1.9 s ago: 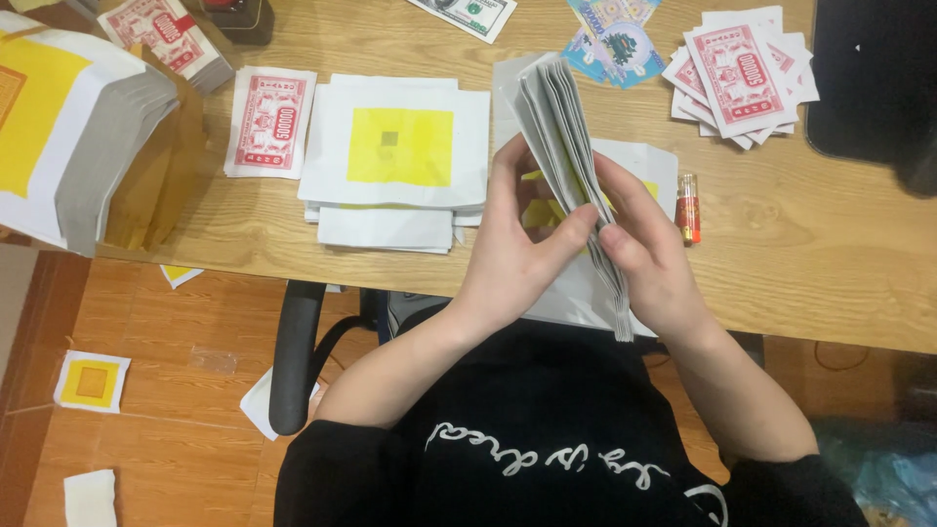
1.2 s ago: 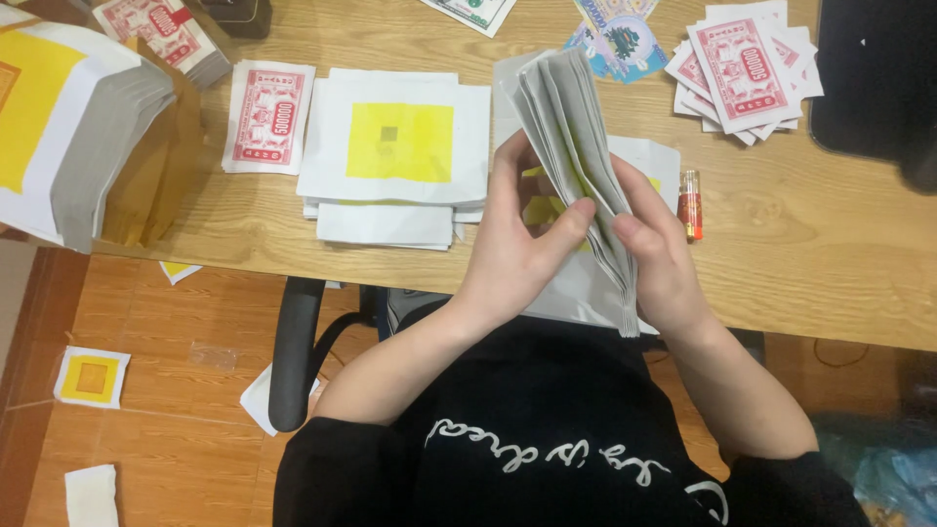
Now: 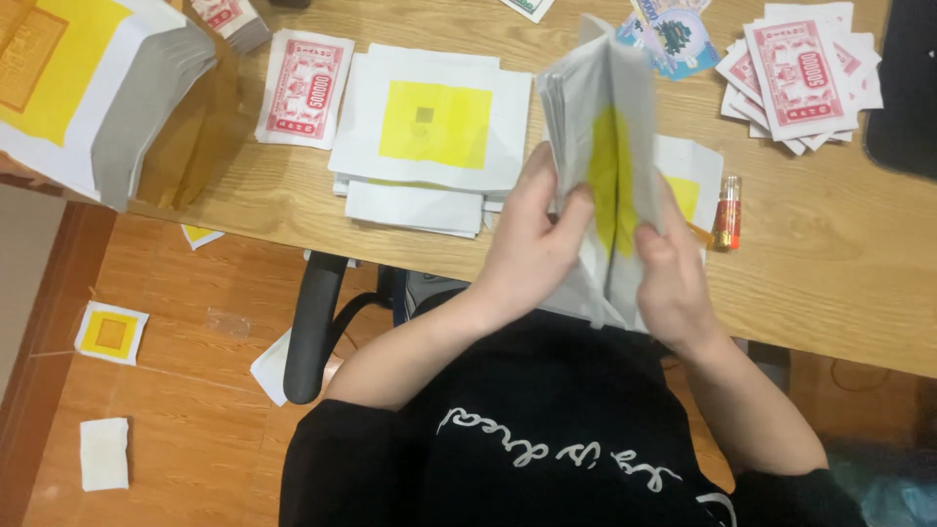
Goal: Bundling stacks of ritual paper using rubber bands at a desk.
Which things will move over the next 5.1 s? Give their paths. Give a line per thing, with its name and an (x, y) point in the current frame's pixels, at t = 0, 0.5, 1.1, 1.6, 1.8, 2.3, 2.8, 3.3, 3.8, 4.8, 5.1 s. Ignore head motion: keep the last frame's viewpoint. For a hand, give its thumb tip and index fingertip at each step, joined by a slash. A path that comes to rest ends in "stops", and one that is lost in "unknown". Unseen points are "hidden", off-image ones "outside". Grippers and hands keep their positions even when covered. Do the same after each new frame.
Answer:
white and yellow joss paper stack: (615, 179) (704, 169) (414, 110) (425, 120) stops
white and yellow joss paper sheets: hidden (418, 124) (419, 210) stops
white and yellow joss paper stack: hidden (607, 208) (607, 208) (607, 208) (607, 208) (654, 244) (685, 237) (684, 244) (668, 250) (756, 276) (755, 241)
left hand: (577, 187)/(582, 136) (362, 107)/(366, 65) (312, 79)/(339, 108) (394, 190)/(408, 180) (543, 313)/(557, 269) (550, 238)/(583, 238) (549, 293)/(560, 253) (552, 280)/(559, 252) (541, 238)/(574, 244) (649, 270)/(671, 179) (685, 259)/(690, 157)
right hand: (657, 225)/(641, 159) (781, 165)/(758, 114) (428, 182)/(394, 128) (618, 177)/(597, 147) (639, 309)/(628, 280) (636, 309)/(638, 285) (605, 329)/(622, 287) (607, 323)/(622, 287) (649, 292)/(656, 284) (708, 238)/(732, 192) (686, 221)/(717, 158)

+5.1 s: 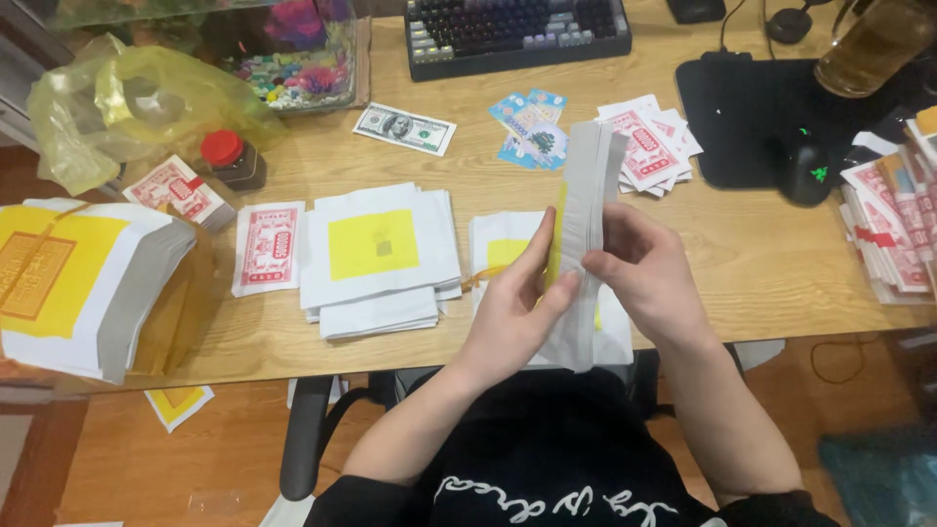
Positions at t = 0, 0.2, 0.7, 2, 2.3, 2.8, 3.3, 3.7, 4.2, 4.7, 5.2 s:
white and yellow joss paper stack: (583, 246) (575, 247) (575, 248) (576, 248) (549, 264) (593, 236) (377, 232) (380, 237) stops
white and yellow joss paper sheets: hidden hidden hidden hidden hidden (371, 239) (378, 307) stops
white and yellow joss paper stack: hidden hidden hidden hidden hidden (510, 283) (510, 283) (510, 283) (529, 276) (542, 297) (554, 267)
left hand: (574, 279)/(553, 212) (583, 293)/(554, 212) (581, 295)/(557, 214) (574, 292)/(553, 217) (491, 257)/(497, 228) (333, 237)/(344, 217) (291, 207)/(321, 231) (315, 250)/(299, 243) (549, 358)/(557, 320) (540, 340)/(547, 333) (511, 289)/(518, 270)
right hand: (569, 254)/(575, 208) (570, 265)/(574, 210) (568, 264)/(577, 219) (571, 259)/(575, 233) (582, 259)/(582, 246) (622, 199)/(620, 193) (395, 278)/(375, 272) (456, 270)/(441, 247) (621, 293)/(607, 287) (588, 343)/(571, 315) (601, 251)/(612, 209)

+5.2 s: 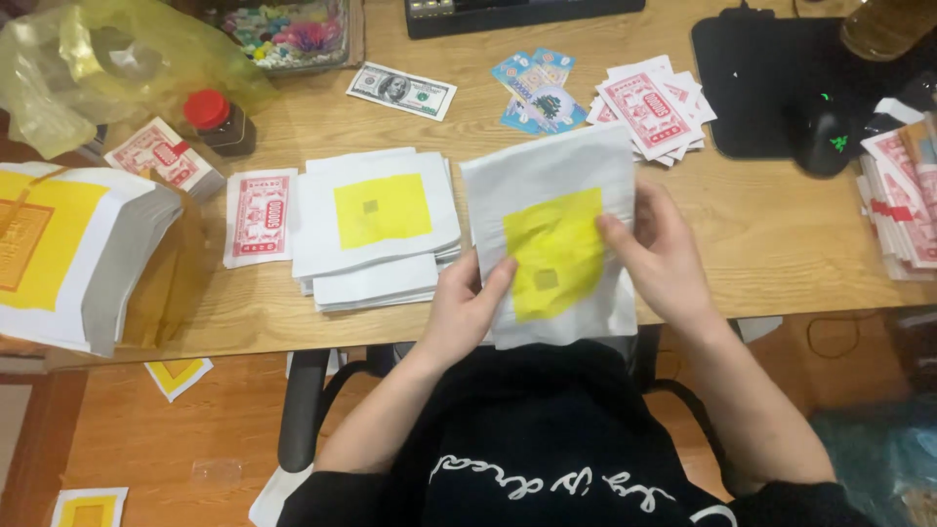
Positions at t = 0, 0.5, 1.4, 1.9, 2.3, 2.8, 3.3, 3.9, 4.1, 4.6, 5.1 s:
white and yellow joss paper stack: (553, 242) (537, 247) (549, 230) (550, 231) (522, 235) (573, 212) (344, 208) (365, 215) stops
white and yellow joss paper sheets: hidden hidden hidden hidden hidden (368, 214) (371, 284) stops
white and yellow joss paper stack: hidden hidden hidden hidden hidden hidden (546, 252) (546, 252) (546, 252) (561, 254) (554, 285)
left hand: (508, 264)/(515, 244) (551, 261)/(532, 208) (563, 269)/(525, 204) (553, 259)/(526, 205) (484, 247)/(480, 203) (317, 220)/(297, 175) (236, 192)/(283, 205) (292, 205)/(276, 185) (479, 280)/(484, 269) (495, 254)/(502, 235) (517, 262)/(544, 287)
right hand: (603, 225)/(616, 181) (533, 308)/(547, 205) (559, 303)/(572, 192) (563, 293)/(568, 194) (572, 276)/(559, 209) (625, 212)/(592, 177) (388, 257)/(327, 216) (514, 218)/(494, 175) (559, 274)/(552, 257) (552, 356)/(548, 280) (591, 343)/(569, 318)

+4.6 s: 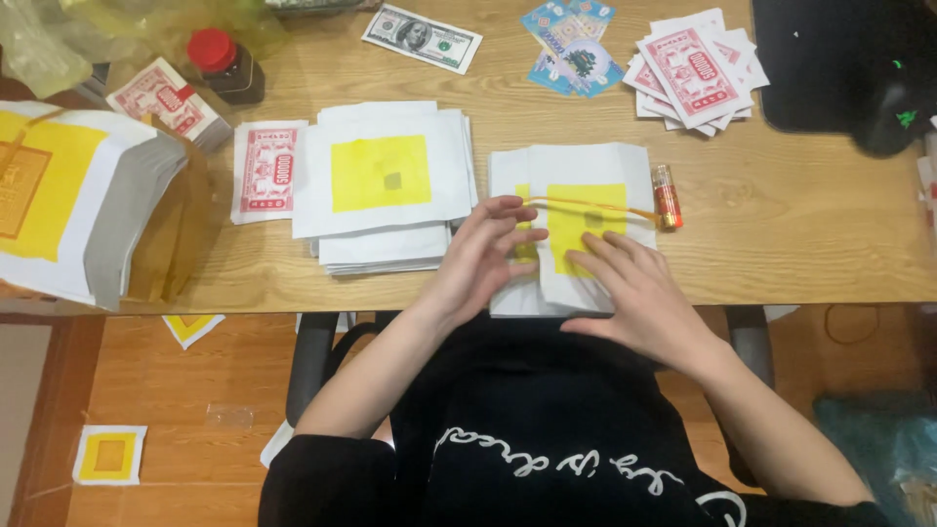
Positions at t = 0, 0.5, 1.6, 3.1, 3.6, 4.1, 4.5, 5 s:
white and yellow joss paper stack: (586, 227) (576, 260) (611, 225) (581, 218) (580, 220) (547, 233) (576, 202) (558, 144)
white and yellow joss paper sheets: hidden hidden hidden hidden hidden hidden (376, 174) (380, 250)
left hand: (514, 223)/(523, 203) (538, 234)/(563, 261) (555, 245)/(565, 182) (584, 265)/(568, 157) (581, 265)/(566, 157) (519, 229)/(534, 180) (322, 166)/(331, 164) (285, 146)/(281, 127)
right hand: (566, 332)/(568, 253) (610, 323)/(589, 295) (616, 225)/(620, 189) (582, 244)/(581, 189) (585, 242)/(580, 187) (562, 233)/(571, 222) (621, 192)/(622, 175) (581, 116)/(570, 109)

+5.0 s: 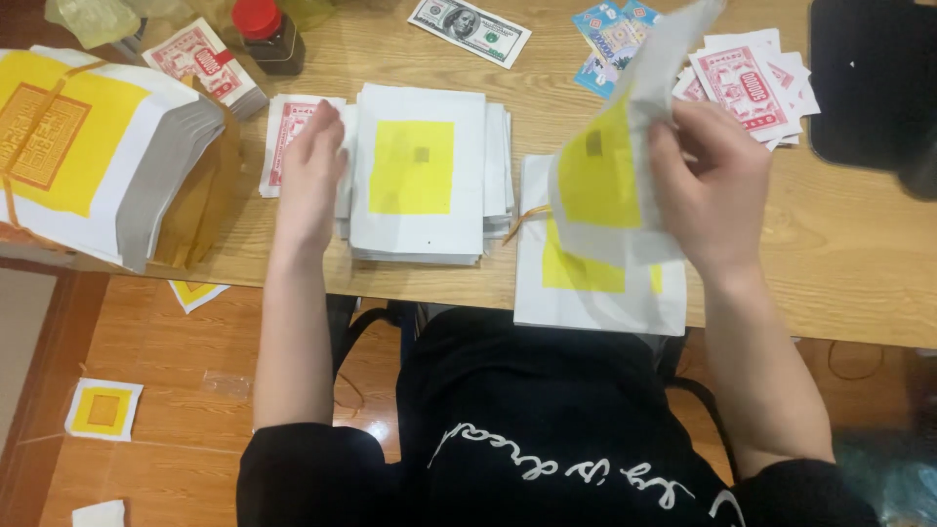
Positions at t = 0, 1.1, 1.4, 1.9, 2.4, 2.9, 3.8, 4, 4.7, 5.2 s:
white and yellow joss paper stack: (622, 154) (405, 155) (413, 154) (423, 161) stops
white and yellow joss paper stack: (586, 278) (586, 278) (586, 278) (586, 278) (586, 278) (613, 235) (646, 231) (666, 217) (648, 214) (652, 209)
left hand: (337, 124)/(330, 104) (317, 174)/(321, 174) (313, 152)/(307, 143) (397, 148)/(379, 116) (443, 189)/(436, 149) (590, 311)/(589, 288) (550, 275)/(557, 231) (596, 243)/(588, 242) (635, 238)/(592, 152) (633, 231)/(597, 148)
right hand: (650, 127)/(638, 119) (443, 211)/(433, 198) (441, 214)/(443, 196) (422, 184)/(420, 138) (621, 176)/(615, 130) (691, 285)/(680, 266) (671, 259)/(678, 232) (697, 207)/(716, 179) (595, 280)/(625, 174) (618, 269)/(644, 171)

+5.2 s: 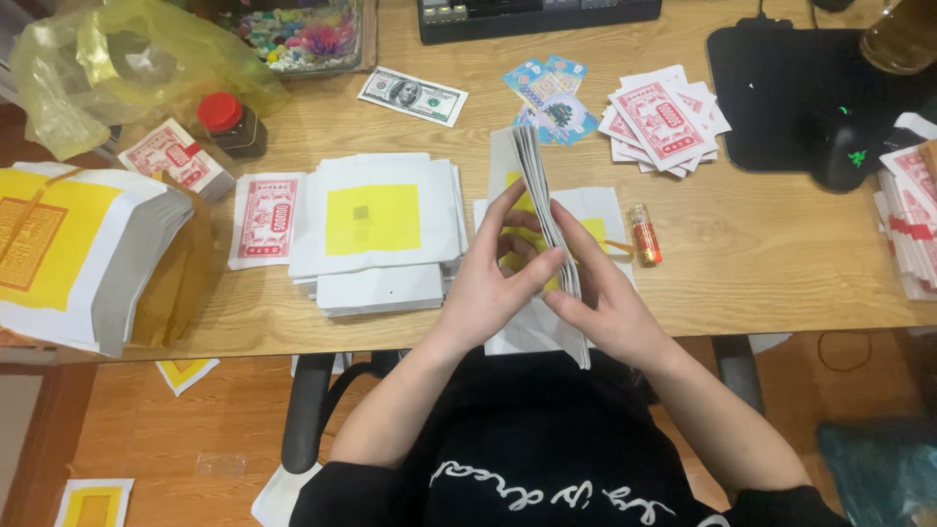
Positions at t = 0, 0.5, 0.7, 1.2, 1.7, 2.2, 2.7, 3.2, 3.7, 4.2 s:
white and yellow joss paper stack: (545, 234) (544, 235) (541, 234) (534, 233) (528, 234) (525, 229) (524, 226) (532, 226) (528, 224) (523, 227)
right hand: (552, 290)/(561, 201) (554, 284)/(560, 205) (545, 287)/(553, 207) (552, 279)/(548, 209) (556, 275)/(552, 213) (548, 277)/(546, 211) (552, 275)/(547, 212) (564, 264)/(551, 210) stops

